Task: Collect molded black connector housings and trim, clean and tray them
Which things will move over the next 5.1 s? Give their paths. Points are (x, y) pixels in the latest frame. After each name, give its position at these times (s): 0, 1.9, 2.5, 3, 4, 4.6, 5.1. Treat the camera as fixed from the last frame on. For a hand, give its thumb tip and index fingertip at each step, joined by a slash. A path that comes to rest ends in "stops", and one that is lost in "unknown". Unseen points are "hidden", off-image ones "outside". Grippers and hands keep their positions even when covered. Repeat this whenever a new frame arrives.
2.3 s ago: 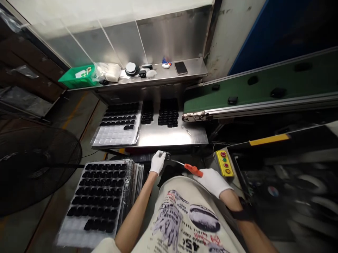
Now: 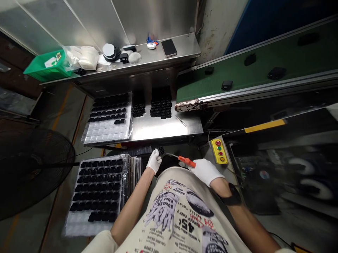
orange air blow gun: (186, 162) (197, 112) (195, 114) stops
black connector housing: (160, 150) (133, 164) (139, 160) (162, 163) (148, 148) (150, 160) (168, 145)
left hand: (161, 148)/(158, 153) (142, 157)/(145, 162) (135, 152)/(143, 161) (156, 158)/(161, 160) (155, 155)/(151, 156) (159, 160)/(154, 165) (165, 154)/(161, 150)
right hand: (190, 166)/(193, 169) (190, 121)/(192, 122) (182, 144)/(181, 145) (186, 137)/(181, 141) (183, 138)/(179, 143) (181, 142)/(178, 146) (183, 143)/(179, 147)

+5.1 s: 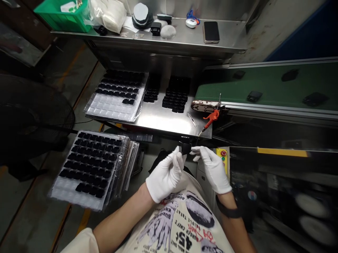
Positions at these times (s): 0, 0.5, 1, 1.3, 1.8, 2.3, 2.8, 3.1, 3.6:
black connector housing: (185, 145) (191, 150) (191, 160) (199, 165) (197, 158) (181, 118) (177, 98) (182, 90) (182, 94)
left hand: (178, 154)/(177, 149) (184, 150)/(182, 156) (190, 162)/(189, 163) (187, 148)/(189, 158) (184, 132)/(187, 149) (172, 96)/(174, 110) (171, 77)/(172, 89) (183, 89)/(178, 94) (181, 88)/(174, 96)
right hand: (201, 147)/(192, 149) (216, 150)/(214, 140) (193, 165)/(187, 152) (196, 169)/(195, 152) (188, 167)/(191, 147) (176, 125)/(177, 111) (171, 103)/(176, 90) (179, 95)/(183, 83) (218, 84)/(213, 84)

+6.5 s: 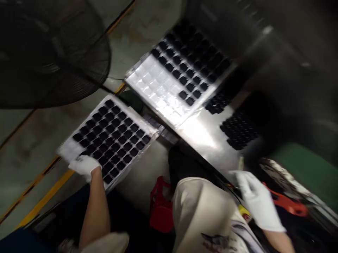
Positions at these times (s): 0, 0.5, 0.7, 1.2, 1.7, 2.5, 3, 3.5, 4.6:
black connector housing: outside outside outside outside outside (310, 197) (270, 181) (243, 167) (241, 162)
slim trimming knife: (241, 162) (241, 162) (241, 162) (241, 162) (241, 162) (241, 162) hidden hidden (260, 180)
left hand: (94, 151)/(91, 149) (225, 133)/(224, 131) (219, 110)/(220, 107) (215, 108)/(214, 105) (233, 119)/(228, 115) (286, 158)/(273, 154) outside outside outside/(317, 220)
right hand: (238, 176)/(232, 175) (277, 207)/(262, 199) (263, 219)/(250, 208) (253, 194)/(244, 188) outside unknown

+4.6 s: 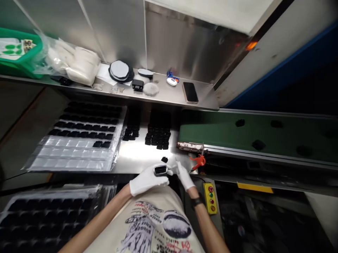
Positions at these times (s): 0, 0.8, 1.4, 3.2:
black connector housing: (161, 170) (156, 181) (155, 178) (161, 173)
slim trimming knife: (176, 163) (164, 182) (163, 178) (195, 170)
left hand: (169, 180)/(171, 170) (165, 197)/(168, 182) (163, 187)/(163, 180) (169, 172)/(167, 172)
right hand: (175, 161)/(174, 167) (161, 183)/(175, 183) (158, 179)/(167, 175) (198, 172)/(196, 175)

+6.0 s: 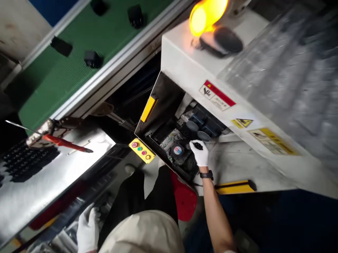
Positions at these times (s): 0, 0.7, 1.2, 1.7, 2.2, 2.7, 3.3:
black connector housing: (198, 145) (199, 148) (199, 147) (193, 153) (166, 168) (162, 179) (153, 185)
left hand: (95, 208)/(93, 204) (150, 190)/(152, 192) (154, 185)/(156, 188) (170, 177)/(167, 171) (172, 170)/(170, 166) (170, 183)/(166, 176) (160, 187)/(158, 182)
right hand: (191, 143)/(192, 143) (192, 142)/(195, 144) (191, 141)/(194, 144) (185, 150)/(185, 150) (183, 139)/(190, 133) (181, 129)/(182, 132) (178, 130)/(180, 132)

